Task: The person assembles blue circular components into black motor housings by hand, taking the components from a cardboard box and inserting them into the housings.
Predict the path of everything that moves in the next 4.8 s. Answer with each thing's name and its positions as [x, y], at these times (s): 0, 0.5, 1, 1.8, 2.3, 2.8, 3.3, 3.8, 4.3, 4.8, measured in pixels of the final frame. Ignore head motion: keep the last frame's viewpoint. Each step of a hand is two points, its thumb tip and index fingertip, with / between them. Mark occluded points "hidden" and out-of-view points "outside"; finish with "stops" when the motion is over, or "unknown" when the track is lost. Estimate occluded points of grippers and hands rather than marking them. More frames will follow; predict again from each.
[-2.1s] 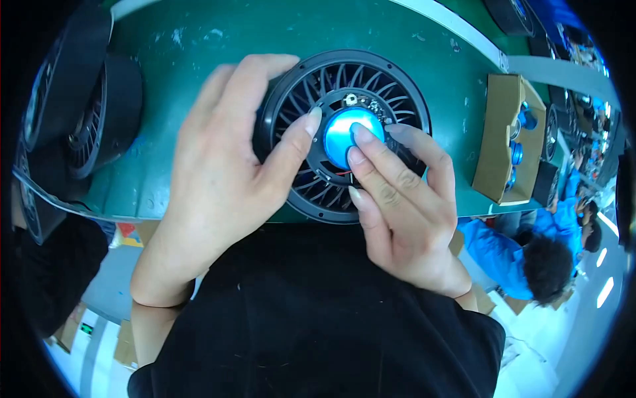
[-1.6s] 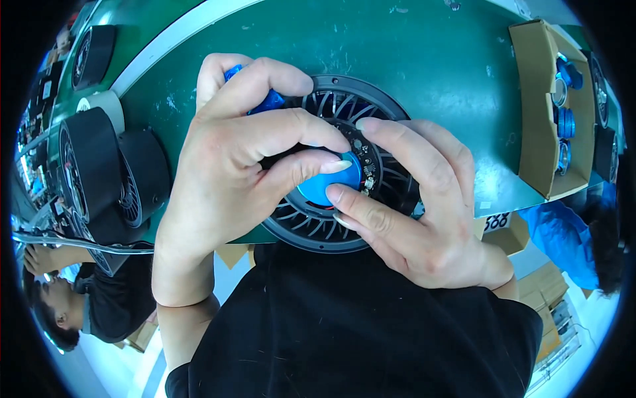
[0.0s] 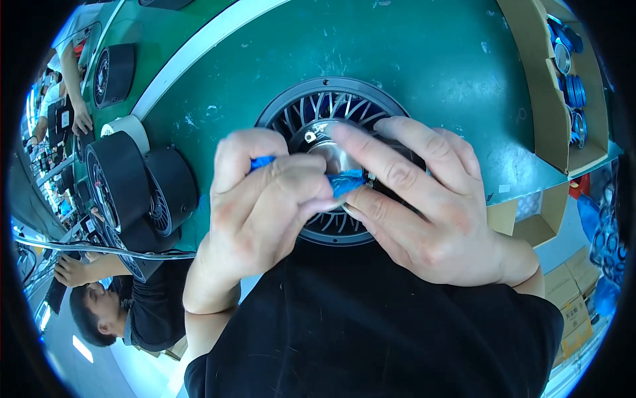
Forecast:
black round motor housing: [333, 161] [336, 154] [346, 147] [179, 28] [153, 12] outside stops
black round motor housing: hidden hidden hidden outside [337, 53] [317, 150] [324, 150] [317, 156] [315, 157] [306, 162]
round metal cap with blue film: [335, 164] [339, 153] [347, 146] [145, 37] [129, 16] hidden hidden hidden hidden hidden
round metal cap with blue film: hidden hidden hidden hidden hidden hidden [417, 124] [281, 177] [280, 177] [268, 184]
wad of blue protective film: [262, 164] [222, 247] [298, 216] [196, 63] [162, 45] [202, 179] hidden hidden hidden hidden
left hand: [322, 175]/[319, 163] [215, 228]/[201, 217] [295, 188]/[280, 148] [168, 51]/[179, 51] [146, 33]/[150, 34] [182, 172]/[183, 118] [263, 162]/[253, 121] [261, 163]/[252, 120] [260, 160]/[253, 117] [256, 164]/[253, 121]
right hand: [368, 203]/[360, 185] [363, 213]/[339, 192] [356, 214]/[330, 182] outside [404, 43]/[396, 29] [557, 62]/[555, 35] [454, 141]/[479, 54] [351, 179]/[321, 158] [346, 182]/[323, 154] [341, 193]/[310, 165]

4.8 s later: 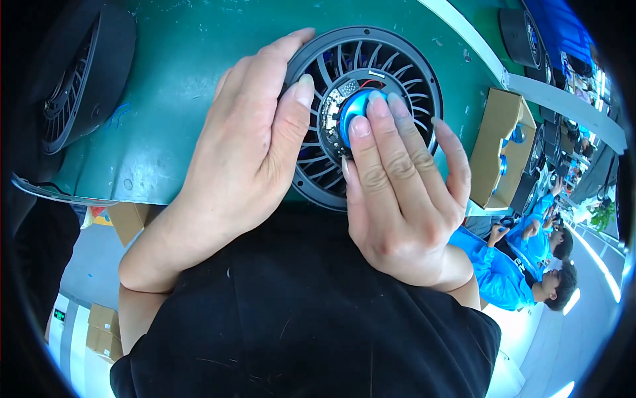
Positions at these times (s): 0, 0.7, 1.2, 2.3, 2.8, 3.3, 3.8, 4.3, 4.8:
black round motor housing: [358, 117] [356, 121] [366, 122] [391, 116] outside hidden hidden hidden hidden
black round motor housing: hidden hidden hidden hidden outside [477, 57] [303, 69] [334, 109] [357, 115]
round metal cap with blue film: [368, 118] [368, 126] [388, 120] [493, 151] outside hidden hidden hidden hidden
round metal cap with blue film: hidden hidden hidden hidden hidden hidden hidden [513, 136] [374, 119]
wad of blue protective film: hidden [268, 39] [309, 5] hidden [224, 19] outside outside [252, 46] hidden
left hand: [304, 84]/[306, 39] [311, 91]/[377, 78] [344, 89]/[384, 90] [291, 117]/[269, 82] outside unknown
right hand: [363, 164]/[361, 123] [387, 162]/[379, 139] [399, 123]/[407, 98] [342, 135]/[358, 105] outside [504, 92]/[493, 72] [505, 124]/[516, 112] [523, 148]/[528, 129] [402, 120]/[395, 84]

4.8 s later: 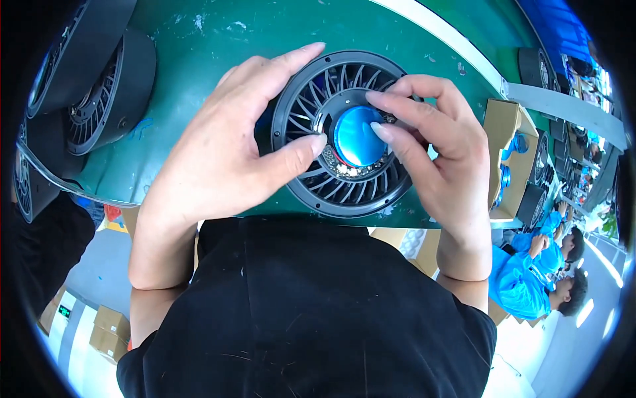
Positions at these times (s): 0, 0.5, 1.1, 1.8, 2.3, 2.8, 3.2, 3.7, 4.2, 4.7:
black round motor housing: [350, 133] [346, 135] [349, 134] [351, 132] [346, 135] [355, 135] [352, 137] [345, 133] outside hidden
round metal cap with blue film: [361, 136] [345, 135] [340, 137] [356, 150] [354, 151] [398, 155] [388, 148] [387, 151] outside hidden
wad of blue protective film: hidden hidden hidden hidden [281, 47] [313, 100] [347, 94] [265, 57] [221, 44] outside
left hand: [311, 137]/[323, 52] [314, 130]/[323, 46] [313, 123]/[328, 45] [295, 119]/[360, 116] [313, 146]/[359, 122] [339, 162]/[361, 146] [345, 80]/[338, 66] [295, 153]/[269, 116] outside/[235, 5] unknown
right hand: [387, 136]/[378, 104] [362, 176]/[361, 132] [365, 186]/[346, 148] [392, 189]/[377, 160] [391, 164]/[381, 151] [393, 177]/[404, 159] [361, 177]/[362, 155] [323, 175]/[334, 131] outside [453, 22]/[430, 17]

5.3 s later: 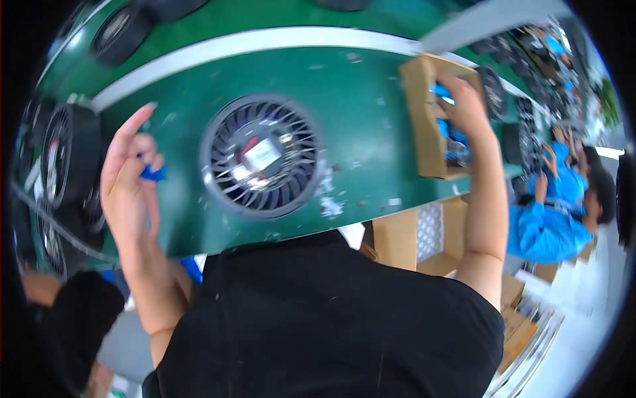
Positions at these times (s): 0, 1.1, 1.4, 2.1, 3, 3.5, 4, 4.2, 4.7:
wad of blue protective film: [151, 171] hidden hidden hidden hidden hidden [200, 109] [209, 106] [243, 68]
left hand: [142, 152]/[146, 111] [241, 139]/[243, 110] [243, 138]/[244, 110] [253, 127]/[256, 95] [261, 145]/[266, 130] [262, 147]/[269, 129] [259, 153]/[264, 129] [256, 155]/[261, 140] [169, 128]/[163, 123]
right hand: [445, 100]/[440, 78] [281, 177]/[263, 147] [284, 178]/[265, 152] [297, 189]/[279, 164] [306, 159]/[279, 149] [315, 182]/[285, 172] [290, 147]/[277, 139] [299, 153]/[289, 138] [291, 188]/[265, 152]

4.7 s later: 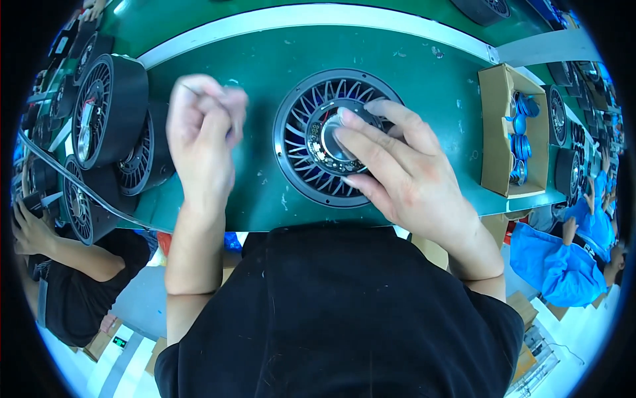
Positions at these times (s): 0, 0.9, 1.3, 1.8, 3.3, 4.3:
black round motor housing: [341, 137] outside outside outside stops
black round motor housing: hidden [78, 64] [78, 64] [78, 64] [78, 64] outside
round metal cap with blue film: [344, 137] outside outside hidden hidden hidden
wad of blue protective film: [324, 46] [363, 15] [393, 2] hidden hidden [216, 12]
left hand: [238, 100]/[229, 92] outside outside outside [129, 18]/[158, 34] outside
right hand: [363, 183]/[346, 143] [513, 151]/[525, 132] [498, 138]/[511, 112] [510, 152]/[511, 134] [518, 144]/[517, 134] [537, 149]/[535, 137]

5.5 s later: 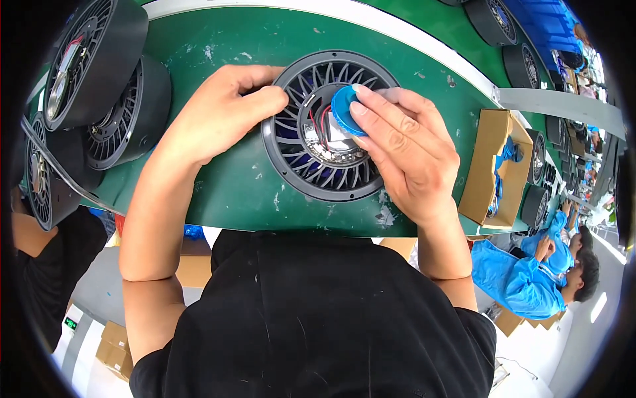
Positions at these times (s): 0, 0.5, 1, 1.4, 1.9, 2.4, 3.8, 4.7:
black round motor housing: [335, 125] [336, 119] [339, 122] [353, 135] [367, 152] [367, 153] [354, 186] [411, 173]
round metal cap with blue film: [354, 109] [349, 127] [348, 130] [361, 159] [367, 178] [365, 176] [365, 173] [364, 158]
wad of blue protective film: hidden hidden hidden hidden [299, 95] hidden hidden [315, 76]
left hand: [282, 100]/[295, 92] [310, 91]/[318, 74] [328, 112]/[336, 65] [317, 170]/[344, 79] [322, 180]/[360, 99] [322, 171]/[353, 97] [370, 158]/[384, 145] [325, 91]/[325, 83]
right hand: [364, 140]/[357, 106] [355, 163]/[346, 131] [355, 162]/[355, 129] [358, 186]/[369, 159] [368, 204]/[377, 179] [371, 207]/[372, 178] [379, 204]/[373, 190] [357, 199]/[369, 182]

